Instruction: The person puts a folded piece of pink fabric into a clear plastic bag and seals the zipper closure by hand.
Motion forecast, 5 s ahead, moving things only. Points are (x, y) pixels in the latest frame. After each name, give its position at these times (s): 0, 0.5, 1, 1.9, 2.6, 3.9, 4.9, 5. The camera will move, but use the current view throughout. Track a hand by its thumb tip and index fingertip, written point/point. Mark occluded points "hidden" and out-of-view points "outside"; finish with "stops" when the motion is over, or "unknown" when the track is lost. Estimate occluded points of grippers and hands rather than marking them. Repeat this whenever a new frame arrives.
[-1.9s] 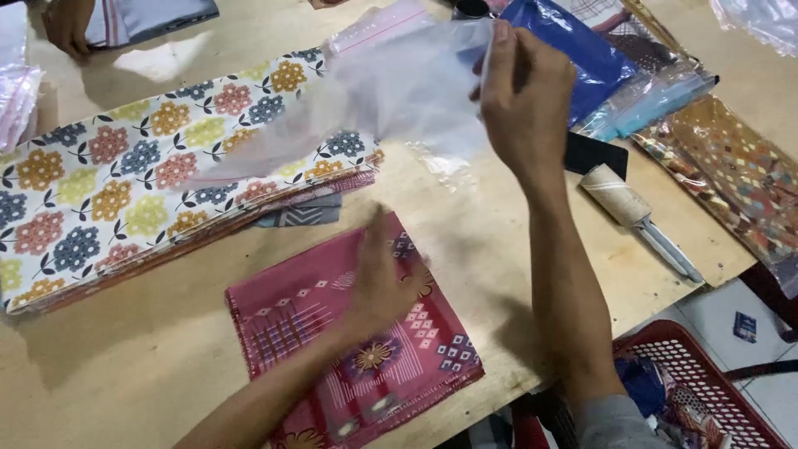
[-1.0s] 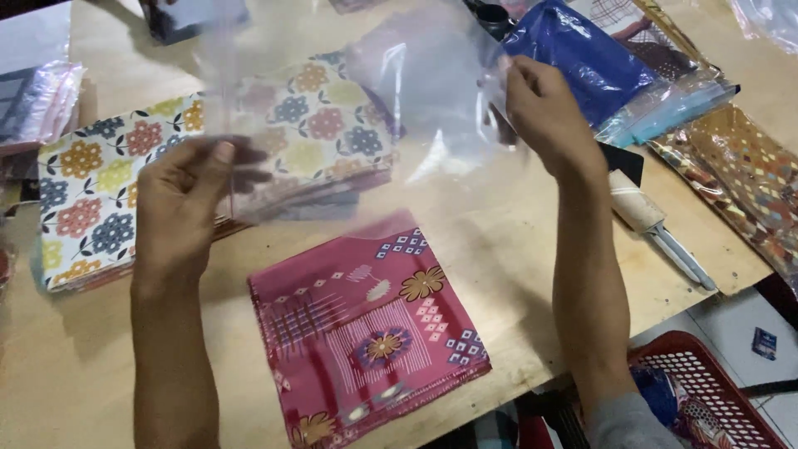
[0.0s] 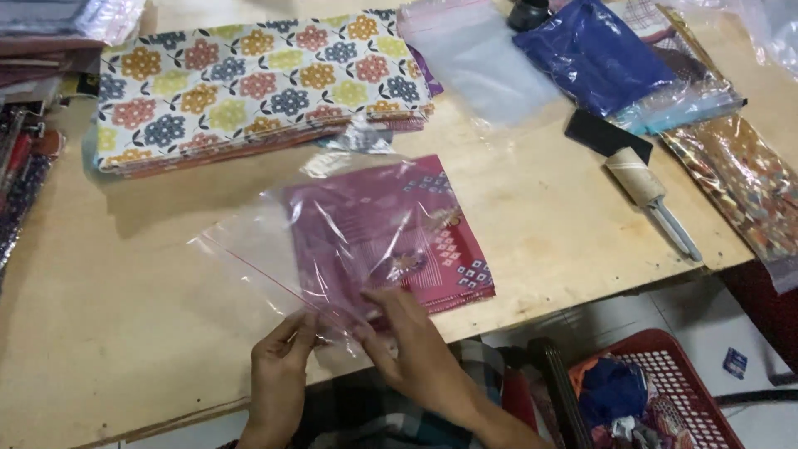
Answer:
clear plastic zipper bag: (318, 249) (312, 274) (240, 302) (192, 256) (160, 249) (150, 255) stops
folded pink patterned fabric: (389, 247) (389, 247) (389, 247) (389, 247) (389, 247) (387, 241) (397, 227) (400, 223)
left hand: (315, 315)/(331, 314) (344, 358)/(347, 353) (290, 366)/(300, 360) (228, 158)/(156, 153) (260, 301)/(266, 294) (330, 190)/(328, 186) (365, 237)/(353, 225) (375, 240)/(359, 221)
right hand: (354, 336)/(355, 294) (373, 348)/(368, 339) (308, 352)/(329, 386) (258, 342)/(245, 306) (286, 326)/(270, 306) (425, 159)/(439, 154) (436, 189)/(414, 190) (435, 184)/(416, 186)

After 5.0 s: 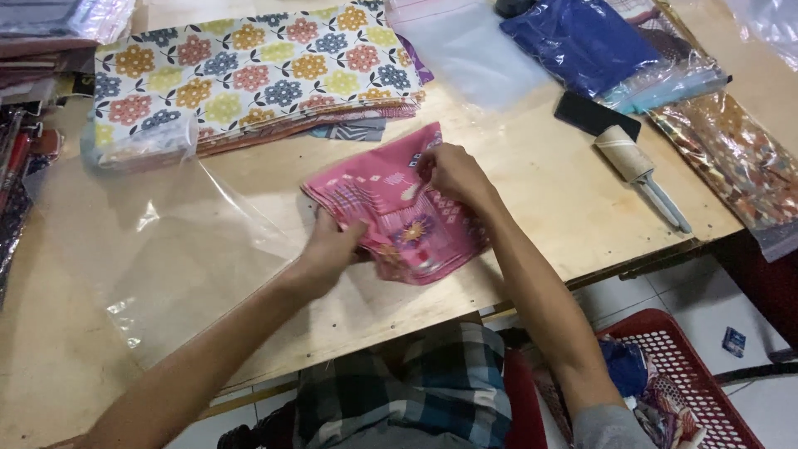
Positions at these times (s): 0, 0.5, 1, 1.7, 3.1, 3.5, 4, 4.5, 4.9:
clear plastic zipper bag: (162, 237) (162, 237) (162, 237) (162, 237) (224, 193) (249, 190) (254, 185) (244, 179) (303, 152)
folded pink patterned fabric: (399, 210) (435, 234) (445, 234) (436, 250) (422, 259) (401, 280) (378, 275) (330, 235) (370, 228)
left hand: (376, 223)/(359, 207) (387, 258)/(333, 245) (361, 229)/(371, 220) (361, 220)/(373, 215) (280, 253)/(285, 247) (302, 235)/(308, 229) (321, 257)/(337, 249) (337, 269)/(347, 261) (287, 253)/(300, 234)
right hand: (432, 171)/(413, 173) (439, 170)/(431, 168) (441, 168)/(427, 170) (364, 275)/(383, 210) (408, 267)/(408, 268) (356, 282)/(358, 256) (307, 259)/(313, 250) (275, 201)/(276, 190) (343, 190)/(339, 173)

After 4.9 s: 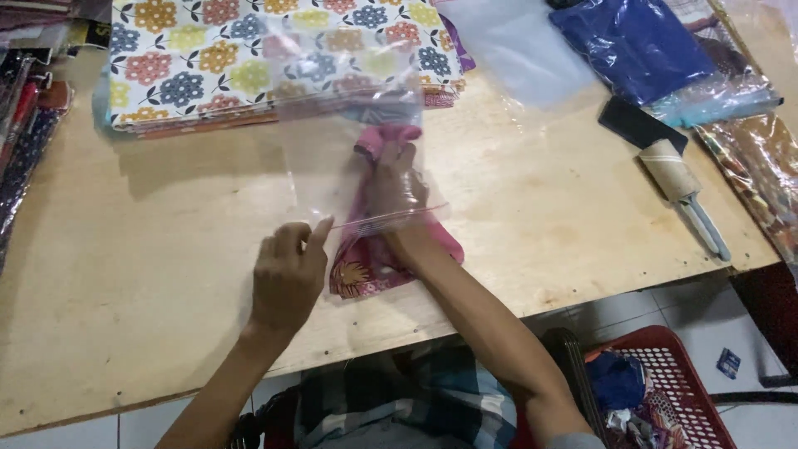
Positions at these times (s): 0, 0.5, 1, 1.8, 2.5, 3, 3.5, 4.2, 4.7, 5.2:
clear plastic zipper bag: (355, 137) (347, 161) (372, 199) (372, 211) (381, 212) (383, 213) (373, 235) (366, 226) (370, 229) (370, 240)
folded pink patterned fabric: (393, 218) (392, 198) (395, 227) (377, 235) (381, 224) (388, 224) (372, 247) stops
left hand: (313, 240)/(329, 221) (352, 277)/(371, 250) (354, 329)/(376, 297) (364, 341)/(379, 318) (380, 335)/(392, 311) (373, 330)/(391, 311) (428, 375)/(435, 362) (401, 317)/(377, 263) (400, 294)/(382, 244) (399, 263)/(385, 220)
right hand: (367, 175)/(366, 157) (343, 185)/(344, 157) (329, 178)/(345, 170) (367, 153)/(365, 142) (336, 218)/(305, 207) (344, 217)/(324, 206) (311, 246)/(314, 190) (368, 193)/(374, 211) (380, 222)/(379, 202) (384, 231)/(379, 215)

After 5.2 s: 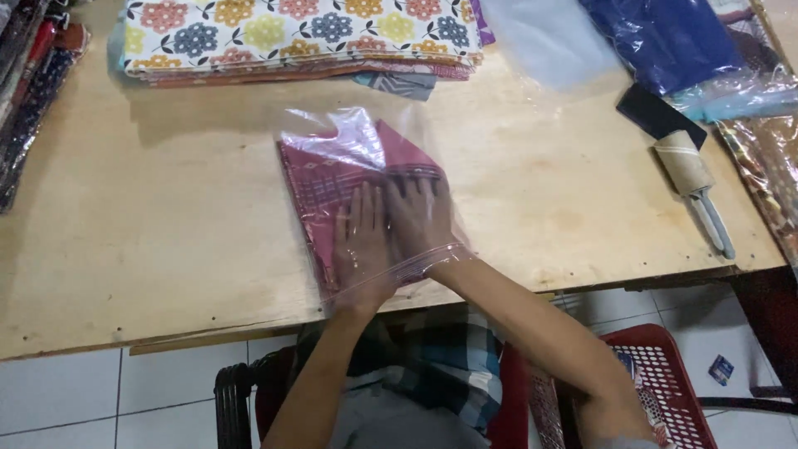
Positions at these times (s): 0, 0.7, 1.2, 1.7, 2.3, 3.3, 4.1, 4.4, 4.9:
clear plastic zipper bag: (368, 206) (386, 193) (368, 204) (377, 197) (367, 201) (369, 196) (364, 194) (366, 193) (367, 182)
folded pink patterned fabric: (368, 212) (386, 208) (370, 216) (379, 213) (371, 213) (371, 206) (364, 200) stops
left hand: (396, 233)/(384, 189) (396, 232)/(383, 191) (405, 231)/(400, 198) (397, 227)/(381, 190) (364, 226)/(347, 192) (374, 228)/(341, 191) (348, 167)/(347, 156) (347, 162)/(328, 140) (342, 153)/(329, 133)
right hand: (384, 201)/(380, 184) (435, 237)/(419, 232) (400, 254)/(399, 222) (403, 252)/(404, 219) (367, 180)/(392, 154) (375, 166)/(390, 143) (372, 136)/(391, 108) (375, 143)/(401, 115) (377, 137)/(397, 107)

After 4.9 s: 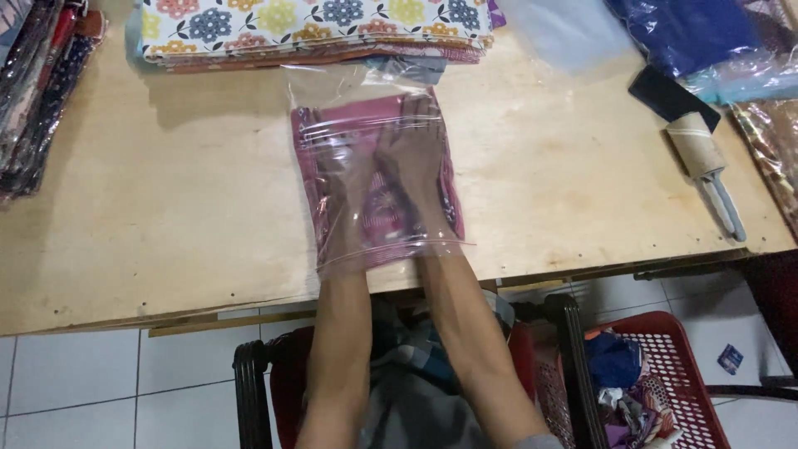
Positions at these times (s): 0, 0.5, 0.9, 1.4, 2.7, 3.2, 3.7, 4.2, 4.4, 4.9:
clear plastic zipper bag: (377, 168) (375, 176) (371, 190) (365, 181) (373, 180) (375, 173) stops
folded pink patterned fabric: (377, 181) (377, 182) (372, 189) (367, 181) (374, 175) (367, 153) stops
left hand: (352, 140)/(339, 119) (357, 150)/(341, 143) (405, 303)/(403, 284) (330, 250)/(315, 211) (343, 253)/(342, 219) (347, 250)/(344, 217) (344, 251)/(343, 219) (348, 253)/(347, 221) stops
right hand: (388, 122)/(408, 91) (382, 123)/(397, 99) (313, 154)/(306, 135) (295, 162)/(288, 136) (323, 174)/(328, 132) (315, 144)/(318, 112) (309, 130)/(318, 94) (366, 129)/(393, 102) (366, 142)/(392, 109) (379, 193)/(409, 148)

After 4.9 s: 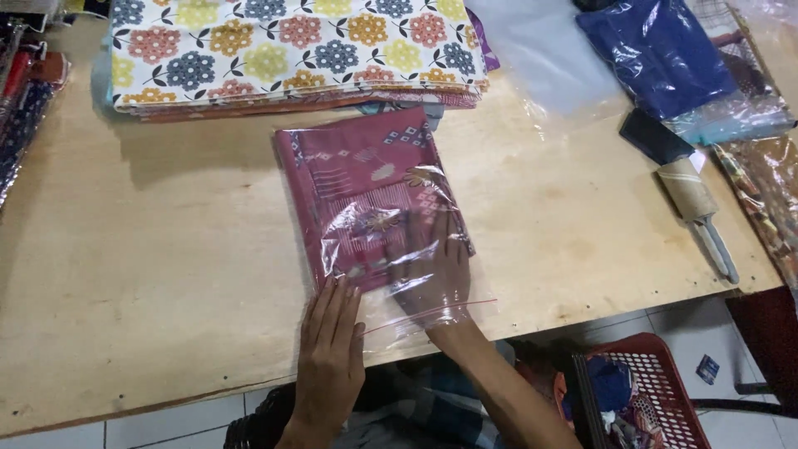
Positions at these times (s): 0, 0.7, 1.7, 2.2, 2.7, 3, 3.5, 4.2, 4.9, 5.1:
left hand: (360, 323)/(356, 287) (364, 325)/(373, 292) (370, 326)/(371, 292) stops
right hand: (385, 247)/(415, 200) (369, 175)/(408, 129) (352, 171)/(383, 114) (364, 145)/(387, 108) (371, 167)/(406, 131) (372, 194)/(410, 147) (380, 238)/(439, 193) (376, 217)/(411, 172) (351, 138)/(323, 125) (374, 130)/(332, 115)

